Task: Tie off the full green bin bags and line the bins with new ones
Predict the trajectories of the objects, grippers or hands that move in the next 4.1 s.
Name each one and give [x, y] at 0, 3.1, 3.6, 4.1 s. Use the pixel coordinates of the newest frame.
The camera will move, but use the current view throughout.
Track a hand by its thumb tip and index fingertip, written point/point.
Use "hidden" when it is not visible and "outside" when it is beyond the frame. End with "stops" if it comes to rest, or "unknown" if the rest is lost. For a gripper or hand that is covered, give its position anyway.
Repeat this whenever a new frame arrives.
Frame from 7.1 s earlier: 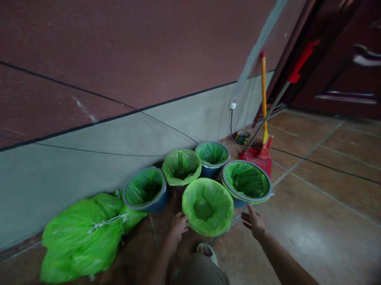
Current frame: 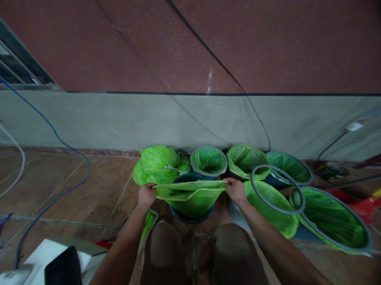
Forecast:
left hand: [153, 191]/[158, 188] [167, 199]/[168, 205] [173, 193]/[170, 193] [206, 190]/[208, 192]
right hand: [227, 185]/[222, 182] [210, 186]/[210, 190] [205, 187]/[207, 190] [205, 190]/[205, 193]

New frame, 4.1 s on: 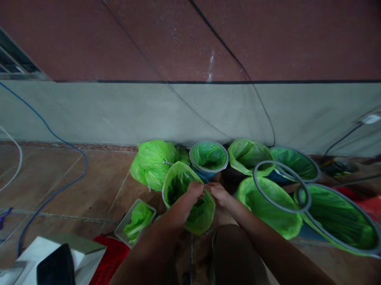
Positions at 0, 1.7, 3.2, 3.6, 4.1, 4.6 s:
left hand: [205, 186]/[207, 189] [166, 181]/[168, 184] [188, 172]/[191, 177] [191, 173]/[194, 179] [189, 173]/[193, 176] [189, 171]/[193, 176]
right hand: [204, 187]/[204, 190] [200, 167]/[200, 169] [207, 193]/[208, 188] [197, 179]/[202, 187] [195, 178]/[201, 186] [196, 181]/[199, 188]

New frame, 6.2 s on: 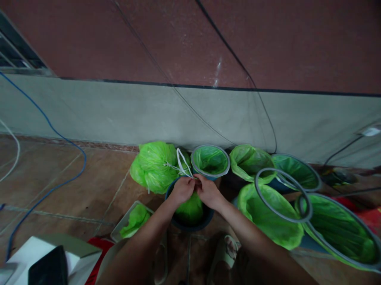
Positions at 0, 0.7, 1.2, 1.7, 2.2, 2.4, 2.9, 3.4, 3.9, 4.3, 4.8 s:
left hand: [194, 180]/[196, 189] [192, 177]/[196, 184] [196, 187]/[199, 188] [195, 184]/[199, 183] [197, 183]/[202, 181] [198, 181]/[201, 184] [196, 182]/[200, 185] [201, 186]/[204, 187] [192, 176]/[191, 185] [197, 177]/[193, 181] [198, 186]/[197, 185]
right hand: [198, 188]/[191, 177] [197, 185]/[199, 191] [196, 186]/[198, 188] [199, 182]/[196, 182] [199, 182]/[196, 182] [203, 177]/[199, 175] [218, 169]/[215, 168] [199, 176]/[201, 179] [198, 175]/[200, 180] [197, 177]/[197, 177] [195, 180]/[194, 183]

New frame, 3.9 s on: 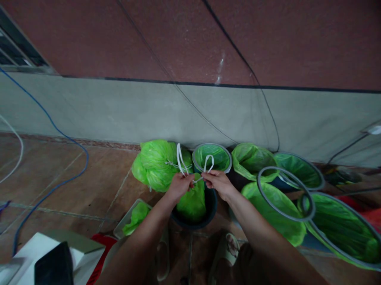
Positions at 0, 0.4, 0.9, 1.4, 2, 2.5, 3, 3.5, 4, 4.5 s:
left hand: [195, 175]/[194, 183] [200, 175]/[196, 180] [200, 185]/[200, 183] [199, 175]/[198, 179] [197, 182]/[196, 180] [194, 181]/[196, 179] [197, 177]/[197, 178] [202, 180]/[198, 181] [188, 181]/[189, 183] unknown
right hand: [200, 174]/[203, 178] [200, 175]/[200, 175] [198, 179]/[197, 181] [198, 178]/[195, 181] [199, 186]/[199, 190] [201, 181]/[197, 184] [199, 178]/[197, 183] [203, 178]/[202, 183] [208, 180]/[208, 184] [201, 180]/[200, 173]

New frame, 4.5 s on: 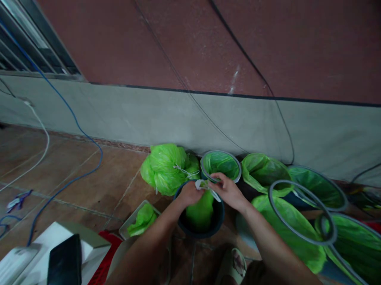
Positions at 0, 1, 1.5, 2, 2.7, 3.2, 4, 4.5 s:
filled green drawstring bin bag: [199, 211] [129, 185] [141, 186] [131, 193] stops
empty green bin bag: [142, 219] [142, 219] [140, 222] [135, 214] [154, 198] [233, 261] [227, 235] [223, 231]
right hand: [210, 187]/[209, 180] [140, 165]/[141, 161] [155, 178]/[156, 178] [149, 190]/[152, 187] [190, 186]/[192, 185] [238, 216]/[228, 224] [352, 245]/[343, 221] [305, 230]/[289, 217]

